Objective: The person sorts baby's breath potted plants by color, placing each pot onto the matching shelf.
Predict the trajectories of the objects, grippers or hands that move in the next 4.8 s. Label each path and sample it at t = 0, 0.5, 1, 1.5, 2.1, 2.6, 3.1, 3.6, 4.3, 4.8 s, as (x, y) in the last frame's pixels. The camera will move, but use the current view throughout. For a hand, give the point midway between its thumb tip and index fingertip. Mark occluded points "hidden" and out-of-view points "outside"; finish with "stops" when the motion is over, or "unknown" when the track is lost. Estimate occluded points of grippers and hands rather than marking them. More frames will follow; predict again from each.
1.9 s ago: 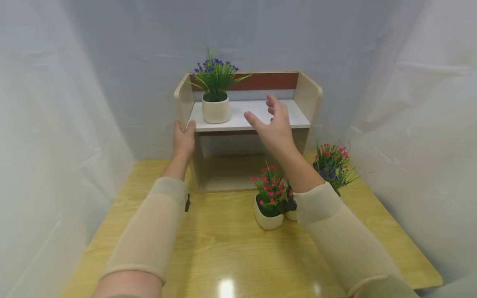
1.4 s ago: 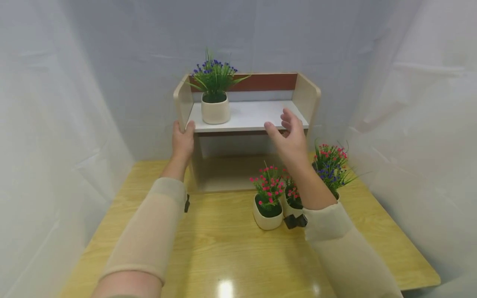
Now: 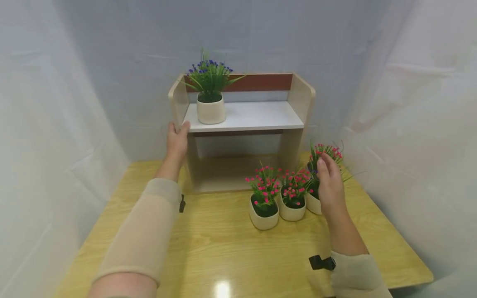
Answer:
red-flowered plant in white pot: (293, 199) (293, 199) (293, 199) (293, 199) (293, 197) (292, 192) (290, 180) (284, 171) (278, 172) (274, 169)
right hand: (313, 155) (312, 180) (297, 195) (284, 200) (283, 198) (282, 193) (280, 180) (277, 175) (272, 177) (272, 174)

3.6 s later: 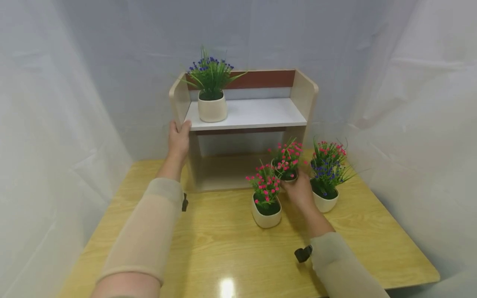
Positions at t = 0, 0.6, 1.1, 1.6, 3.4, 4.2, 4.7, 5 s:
red-flowered plant in white pot: (286, 169) (280, 170) (277, 167) (275, 164) (273, 159) stops

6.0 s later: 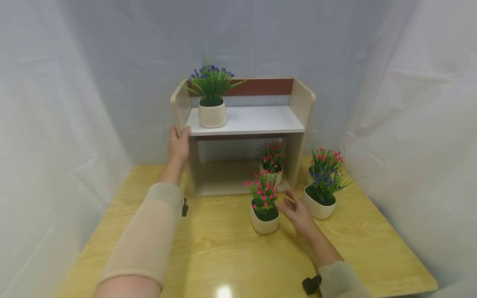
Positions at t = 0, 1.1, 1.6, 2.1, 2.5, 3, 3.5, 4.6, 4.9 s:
red-flowered plant in white pot: (265, 205) (264, 206) (263, 206) (258, 204) (256, 200) (255, 196) (252, 191) (246, 182) (247, 182)
right hand: (275, 196) (259, 208) (258, 209) (253, 208) (251, 205) (249, 201) (246, 195) (240, 187) (241, 187)

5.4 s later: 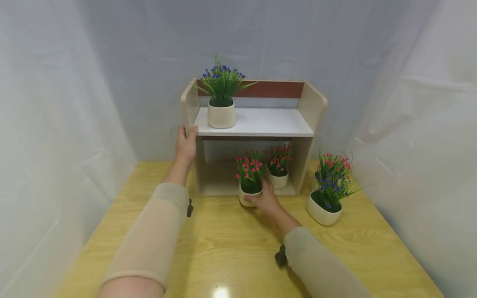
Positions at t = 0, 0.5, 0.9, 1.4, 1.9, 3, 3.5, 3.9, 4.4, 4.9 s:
red-flowered plant in white pot: (250, 180) (249, 175) (249, 173) stops
right hand: (245, 185) (243, 181) (243, 179) (242, 178) (243, 179) (253, 177) (267, 176) (281, 175) (310, 169) (335, 175)

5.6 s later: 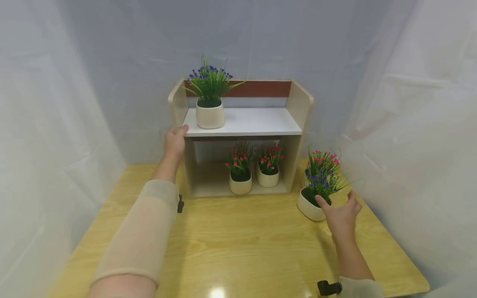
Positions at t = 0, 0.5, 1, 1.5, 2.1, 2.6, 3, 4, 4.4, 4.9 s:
purple-flowered plant in white pot: (317, 193) (317, 193) (317, 192) (317, 192) (317, 192) (318, 190) (320, 181) (316, 166) (309, 159) (299, 147)
right hand: (326, 191) (318, 200) (314, 203) (315, 202) (314, 201) (314, 199) (316, 192) (311, 177) (305, 170) (297, 159)

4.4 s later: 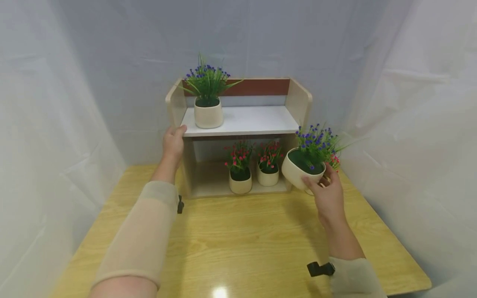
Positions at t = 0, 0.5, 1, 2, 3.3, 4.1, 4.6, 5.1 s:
purple-flowered plant in white pot: (308, 157) (298, 146) (290, 131) (277, 112) (269, 101) (266, 97) stops
right hand: (305, 168) (297, 158) (288, 142) (274, 122) (267, 115) (261, 112) (261, 111) (261, 107)

